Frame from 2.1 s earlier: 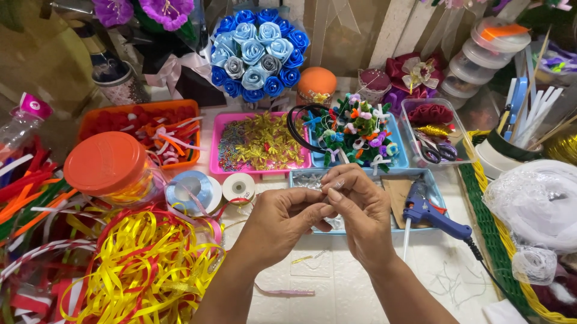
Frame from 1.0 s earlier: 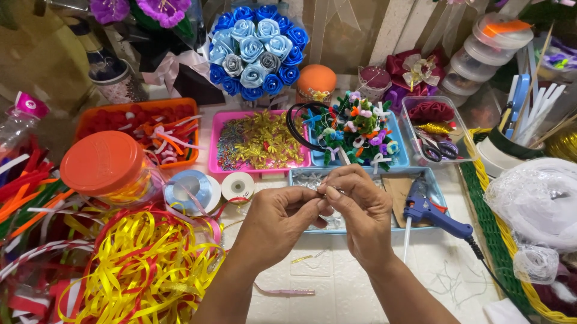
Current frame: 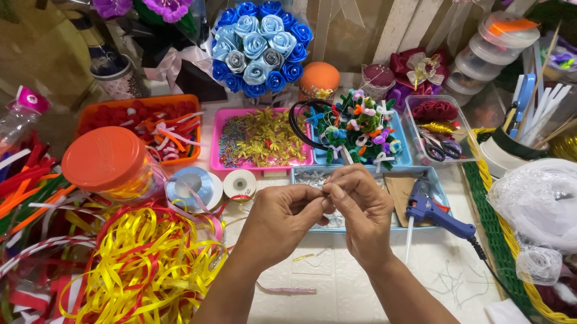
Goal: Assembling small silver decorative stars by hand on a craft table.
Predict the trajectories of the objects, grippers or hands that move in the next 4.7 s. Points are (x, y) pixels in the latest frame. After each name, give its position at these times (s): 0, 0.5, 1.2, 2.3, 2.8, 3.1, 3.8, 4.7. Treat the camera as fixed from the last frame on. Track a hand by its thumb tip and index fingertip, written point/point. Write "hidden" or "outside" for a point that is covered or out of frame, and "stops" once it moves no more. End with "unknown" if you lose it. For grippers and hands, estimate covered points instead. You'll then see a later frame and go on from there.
thin silver ribbon ornament: (328, 193) (327, 191) (334, 193) (324, 197) (317, 189) (316, 192) (316, 190) (322, 188)
left hand: (329, 201)/(334, 204) (323, 198)/(333, 199) (335, 200)/(334, 195) (329, 194)/(333, 201) (311, 190)/(327, 185) (313, 197)/(320, 179) (314, 196)/(319, 181) (317, 197)/(315, 152)
right hand: (334, 188)/(328, 193) (332, 188)/(325, 187) (341, 185)/(342, 191) (329, 200)/(328, 197) (314, 212)/(313, 187) (338, 258)/(309, 182) (354, 247)/(312, 182) (321, 193)/(311, 185)

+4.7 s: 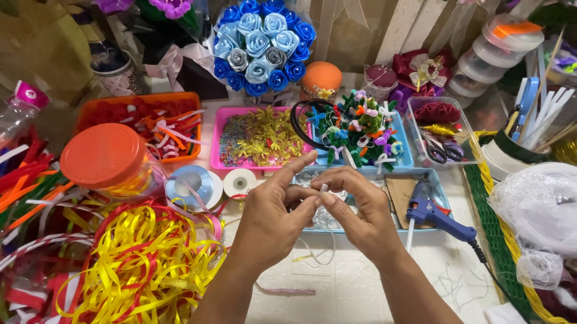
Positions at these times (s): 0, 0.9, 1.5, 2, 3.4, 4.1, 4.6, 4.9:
thin silver ribbon ornament: (324, 189) (335, 194) (329, 204) (319, 202) (318, 193) (323, 193) (332, 188) (333, 186)
left hand: (319, 197)/(318, 152) (338, 205)/(336, 214) (333, 207)/(336, 219) (323, 199)/(328, 204) (321, 203)/(311, 153) (320, 206)/(320, 156) (325, 196)/(335, 197) (331, 200)/(337, 204)
right hand: (323, 194)/(313, 186) (339, 185)/(340, 190) (331, 196)/(325, 199) (328, 212)/(319, 206) (327, 193)/(320, 195) (320, 197)/(321, 201) (335, 187)/(335, 189) (334, 185)/(335, 190)

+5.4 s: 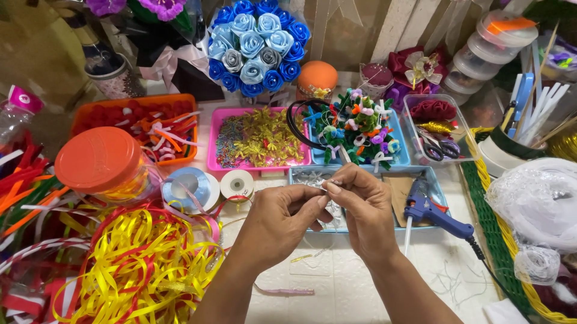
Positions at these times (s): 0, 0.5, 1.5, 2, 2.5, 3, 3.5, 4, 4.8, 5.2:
left hand: (326, 200)/(334, 202) (320, 194)/(327, 199) (318, 185)/(326, 177) (313, 192)/(319, 184) (309, 191)/(317, 186) (313, 195)/(316, 180) (319, 199)/(325, 181) (329, 210)/(326, 205) (322, 200)/(319, 211) (325, 204)/(324, 215)
right hand: (331, 187)/(332, 191) (325, 188)/(317, 188) (327, 189)/(331, 195) (318, 195)/(321, 204) (317, 198)/(321, 206) (323, 193)/(327, 197) (321, 193)/(320, 198) (332, 184)/(336, 189) stops

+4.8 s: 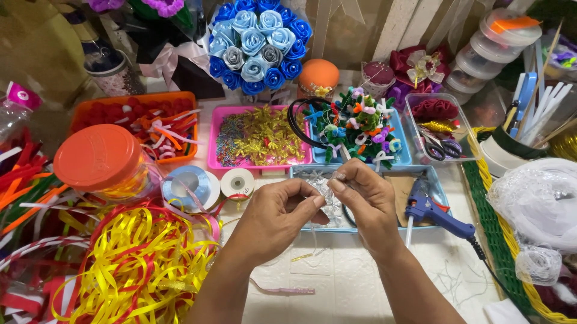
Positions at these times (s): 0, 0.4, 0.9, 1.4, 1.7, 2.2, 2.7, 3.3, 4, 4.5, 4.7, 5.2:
thin silver ribbon ornament: (332, 189) (330, 195) (326, 202) (318, 197) (317, 196) (324, 197) (318, 192) (313, 186) (318, 193) (320, 195) (320, 192) (329, 200)
left hand: (324, 199)/(321, 209) (327, 203)/(326, 214) (322, 200)/(325, 209) (315, 192)/(323, 194) (315, 189)/(323, 191) (321, 195)/(329, 191) (314, 190)/(327, 184) (313, 200)/(320, 186) (320, 204)/(327, 189) (316, 200)/(327, 187) (317, 202)/(329, 180) (322, 210)/(327, 167)
right hand: (335, 183)/(336, 187) (334, 185)/(335, 187) (332, 199)/(331, 200) (326, 200)/(314, 201) (325, 197)/(314, 198) (333, 193)/(325, 195) (320, 204)/(315, 192) (358, 248)/(314, 196) (329, 187)/(317, 189) (324, 192)/(319, 192) (329, 190)/(326, 189) (335, 193)/(330, 192)

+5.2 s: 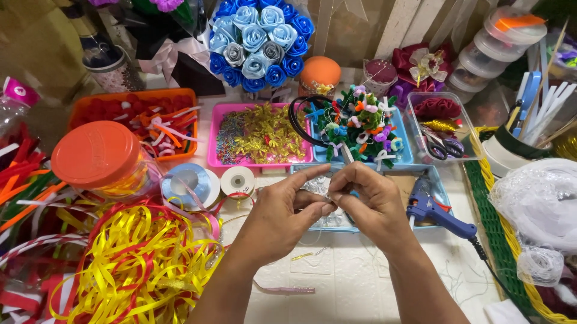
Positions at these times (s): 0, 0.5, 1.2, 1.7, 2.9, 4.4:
thin silver ribbon ornament: (330, 200) (329, 195) (327, 192) (328, 192) (325, 208) (317, 241)
left hand: (323, 210)/(329, 166) (327, 202)/(332, 184) (328, 197)/(329, 204) (331, 202)/(327, 214) (331, 222)/(329, 218) (320, 250)/(320, 247)
right hand: (337, 193)/(332, 191) (334, 190)/(334, 192) (339, 188)/(329, 186) (334, 185)/(322, 187) (334, 197)/(335, 203) (321, 238)/(307, 234)

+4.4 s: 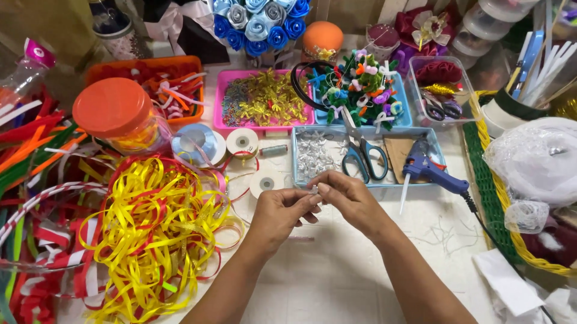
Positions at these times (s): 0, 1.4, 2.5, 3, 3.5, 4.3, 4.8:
thin silver ribbon ornament: (316, 190) (313, 194) (311, 188) (332, 145) (342, 136) (336, 142) (335, 142)
left hand: (319, 198)/(319, 197) (312, 202)/(315, 212) (310, 199)/(315, 202) (311, 162)/(316, 150) (335, 157)/(337, 157) (330, 151)/(335, 152) (328, 152)/(327, 162)
right hand: (319, 184)/(307, 184) (312, 191)/(302, 191) (310, 190)/(301, 188) (336, 143)/(324, 145) (346, 138)/(333, 140) (339, 140)/(327, 142) (336, 141)/(324, 143)

